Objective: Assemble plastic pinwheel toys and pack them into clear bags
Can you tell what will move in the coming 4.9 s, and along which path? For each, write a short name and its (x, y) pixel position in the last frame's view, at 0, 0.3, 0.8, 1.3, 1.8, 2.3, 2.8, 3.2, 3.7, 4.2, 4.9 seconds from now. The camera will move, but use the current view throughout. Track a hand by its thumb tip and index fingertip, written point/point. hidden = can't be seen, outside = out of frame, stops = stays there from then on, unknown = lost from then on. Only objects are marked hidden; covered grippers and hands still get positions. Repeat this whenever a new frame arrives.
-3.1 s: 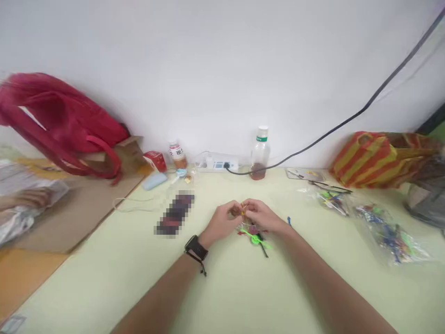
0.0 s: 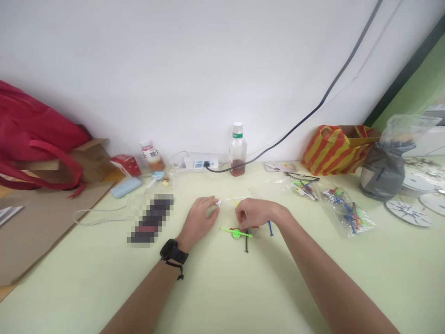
red plastic cap: (244, 227) (240, 209) (223, 202) (222, 209) (212, 217) (210, 209) stops
red plastic stick: (247, 228) (241, 211) (224, 202) (225, 212) (240, 198) (236, 200) stops
black plastic cap: (242, 231) (242, 231) (242, 231) (242, 231) (242, 231) (243, 231) (243, 217) (218, 208) (216, 208) (218, 214) (219, 212)
black plastic stick: (247, 241) (247, 241) (247, 241) (247, 241) (247, 241) (245, 237) (244, 222) (221, 211) (219, 210) (227, 197) (230, 204)
left hand: (219, 209)/(222, 201) (218, 203)/(220, 200) (222, 206)/(224, 202) (221, 213)/(225, 214) (213, 215)/(215, 217) (211, 211)/(214, 204) (209, 208)/(212, 199) (217, 213)/(219, 206) (217, 214)/(219, 206) (220, 218)/(219, 220) (217, 218)/(224, 212)
right hand: (244, 231)/(245, 227) (239, 214)/(240, 212) (221, 202)/(221, 199) (222, 212)/(221, 211) (245, 203)/(243, 199) (245, 233)/(241, 231) (248, 217)/(242, 217) (219, 208)/(220, 204) (219, 211)/(216, 208) (229, 205)/(226, 204) (240, 208)/(239, 205)

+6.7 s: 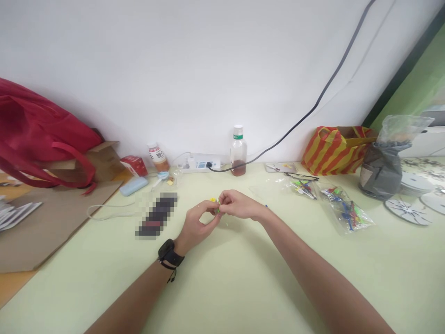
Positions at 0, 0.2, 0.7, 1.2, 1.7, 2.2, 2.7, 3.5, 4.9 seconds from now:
yellow plastic stick: hidden hidden (239, 212) (227, 215) (227, 214) hidden hidden hidden hidden
red plastic stick: (235, 197) (235, 197) (235, 197) (230, 215) (229, 213) (229, 213) (229, 213) (229, 213) hidden
green plastic stick: (220, 209) (226, 197) (235, 201) (232, 205) (230, 209) (230, 209) (230, 209) (230, 209) hidden
blue plastic cap: hidden hidden hidden hidden (268, 217) (218, 206) (219, 209) (219, 217) (217, 215)
blue plastic stick: (267, 208) (267, 208) (267, 208) (267, 208) (270, 224) (219, 205) (222, 211) (239, 200) (226, 212)
left hand: (221, 214)/(221, 211) (222, 220)/(215, 224) (214, 217)/(213, 212) (211, 211)/(212, 206) (211, 209)/(211, 204) (220, 216)/(221, 205) (217, 213)/(222, 206) (221, 220)/(219, 220) (226, 225)/(229, 215)
right hand: (221, 212)/(221, 209) (227, 201)/(227, 201) (236, 205)/(236, 200) (227, 209)/(228, 205) (267, 222)/(273, 216) (217, 214)/(223, 207) (220, 208)/(217, 201) (234, 201)/(233, 200) (231, 202)/(223, 197)

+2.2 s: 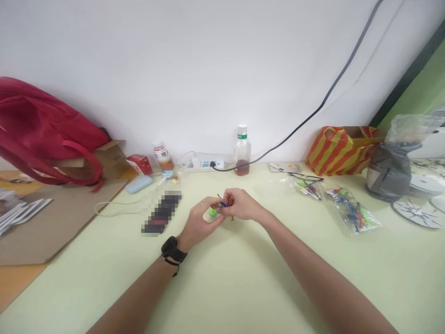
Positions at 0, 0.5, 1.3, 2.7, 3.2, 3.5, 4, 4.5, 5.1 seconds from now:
blue plastic cap: (222, 204) (223, 207) (223, 215) stops
blue plastic stick: (223, 203) (227, 209) (243, 199) (230, 211) (232, 207) (241, 203) stops
small clear plastic bag: (308, 188) (308, 188) (308, 188) (308, 188) (308, 188) (308, 188) (305, 187) (295, 206) (270, 238)
black plastic stick: hidden hidden hidden hidden hidden hidden hidden (305, 212) (287, 239)
left hand: (224, 214)/(225, 204) (222, 212)/(226, 205) (225, 218)/(223, 218) (230, 224)/(233, 213) (230, 221)/(235, 210) (234, 223)/(236, 212) (269, 205)/(265, 203) (275, 196)/(271, 192) (258, 204)/(255, 202)
right hand: (221, 212)/(227, 206) (224, 207)/(221, 199) (238, 200)/(237, 199) (234, 200)/(227, 196) (234, 199)/(224, 194) (250, 181)/(241, 178) (308, 196)/(308, 189) (298, 202)/(296, 197) (280, 234)/(287, 230)

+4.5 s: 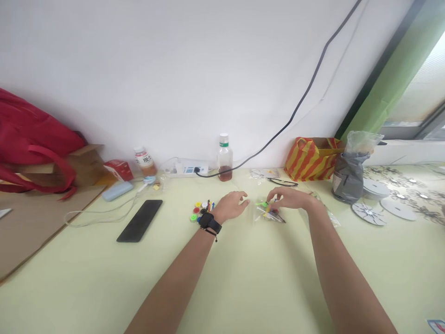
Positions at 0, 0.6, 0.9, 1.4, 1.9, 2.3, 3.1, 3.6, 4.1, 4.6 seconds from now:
small clear plastic bag: (267, 212) (243, 242) (233, 229) (235, 198) (240, 194) (251, 181) hidden hidden hidden hidden
green plastic cap: hidden (238, 233) (229, 222) (231, 201) (233, 213) (235, 220) (226, 211) (219, 199) (222, 194) (218, 194)
green plastic stick: hidden (235, 235) (226, 225) (230, 224) (234, 223) (236, 223) (227, 214) (221, 203) (221, 196) (220, 194)
blue plastic cap: hidden (246, 231) (237, 218) (236, 196) (236, 200) (236, 211) (231, 202) hidden hidden hidden
blue plastic stick: hidden (247, 227) (238, 217) (237, 208) (236, 199) (237, 212) (230, 202) hidden hidden hidden
yellow plastic stick: hidden (244, 241) hidden hidden hidden (241, 224) stops
black plastic stick: (277, 216) (257, 242) (245, 226) (244, 216) (243, 205) stops
white plastic cap: hidden (246, 247) hidden hidden hidden (244, 214) stops
white plastic stick: hidden (245, 247) hidden hidden hidden (246, 216) stops
left hand: (250, 202)/(248, 199) (232, 211)/(231, 209) (237, 211)/(237, 207) (236, 194)/(237, 192) (234, 215)/(234, 206) (238, 216)/(237, 211) (227, 204)/(226, 206) (224, 188)/(217, 192) (226, 191)/(225, 183) (219, 202)/(223, 196)
right hand: (270, 208)/(270, 203) (252, 238)/(260, 234) (242, 221)/(245, 220) (238, 193)/(240, 193) (246, 179)/(246, 179) (272, 166)/(267, 167) (236, 204)/(233, 202) (230, 198)/(231, 196) (223, 194)/(223, 191) (221, 201)/(223, 200)

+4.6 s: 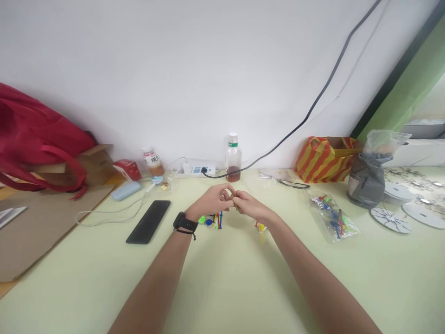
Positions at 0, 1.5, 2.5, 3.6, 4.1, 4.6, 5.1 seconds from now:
green plastic cap: (230, 196) (229, 208) stops
green plastic stick: (233, 197) (244, 212) stops
blue plastic cap: hidden (259, 201) (234, 189) (234, 201) (234, 209) stops
blue plastic stick: hidden (258, 202) (236, 191) (245, 192) (248, 204) stops
red plastic cap: (257, 215) (257, 215) (257, 215) (257, 215) (260, 214) (250, 195) (230, 207)
red plastic stick: (255, 213) (255, 213) (255, 213) (255, 213) (255, 216) (250, 192) (246, 194)
left hand: (230, 205)/(234, 199) (236, 198)/(236, 199) (236, 188)/(238, 186) (238, 207)/(236, 206) (235, 214)/(238, 208) (240, 200)/(241, 196) (235, 218)/(236, 213)
right hand: (233, 203)/(234, 203) (262, 195)/(257, 193) (234, 190)/(234, 191) (245, 200)/(243, 203) (264, 222)/(261, 218) (251, 198)/(251, 197) (249, 203)/(246, 201)

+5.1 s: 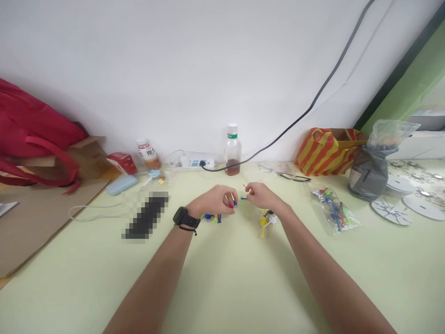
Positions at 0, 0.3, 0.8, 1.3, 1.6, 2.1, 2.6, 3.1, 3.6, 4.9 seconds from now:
red plastic cap: (227, 201) (230, 213) (226, 210) stops
red plastic stick: (245, 187) (251, 205) (249, 212) stops
yellow plastic cap: (264, 221) (264, 221) (264, 221) (263, 221) (258, 211) (265, 202) (239, 188) (235, 214) stops
yellow plastic stick: (264, 228) (264, 228) (264, 228) (262, 229) (259, 214) (266, 204) (241, 188) (248, 207) stops
black plastic cap: (272, 214) (272, 214) (272, 214) (272, 214) (272, 214) (272, 214) (272, 214) (272, 214) (284, 208) (227, 221)
black plastic stick: (271, 212) (271, 212) (271, 212) (271, 212) (271, 212) (271, 212) (271, 212) (271, 212) (285, 208) (252, 209)
white plastic cap: (273, 219) (273, 219) (273, 219) (273, 219) (273, 219) (273, 219) (273, 219) (273, 219) (273, 219) (289, 230)
white plastic stick: (270, 222) (270, 222) (270, 222) (270, 222) (270, 222) (270, 222) (270, 222) (270, 222) (270, 222) (289, 230)
left hand: (234, 212)/(234, 208) (228, 219)/(233, 217) (227, 213)/(229, 202) (231, 209)/(234, 201) (231, 197)/(232, 195) (234, 200)/(234, 199) (242, 198)/(240, 197) (236, 221)/(237, 217) (226, 214)/(230, 202) (226, 222)/(227, 217)
right hand: (248, 197)/(245, 195) (250, 199)/(250, 196) (245, 204)/(243, 198) (267, 230)/(262, 224) (263, 217)/(260, 216) (271, 205)/(265, 203) (242, 192)/(241, 192) (267, 205)/(259, 204) (286, 214)/(280, 210) (281, 227)/(282, 215)

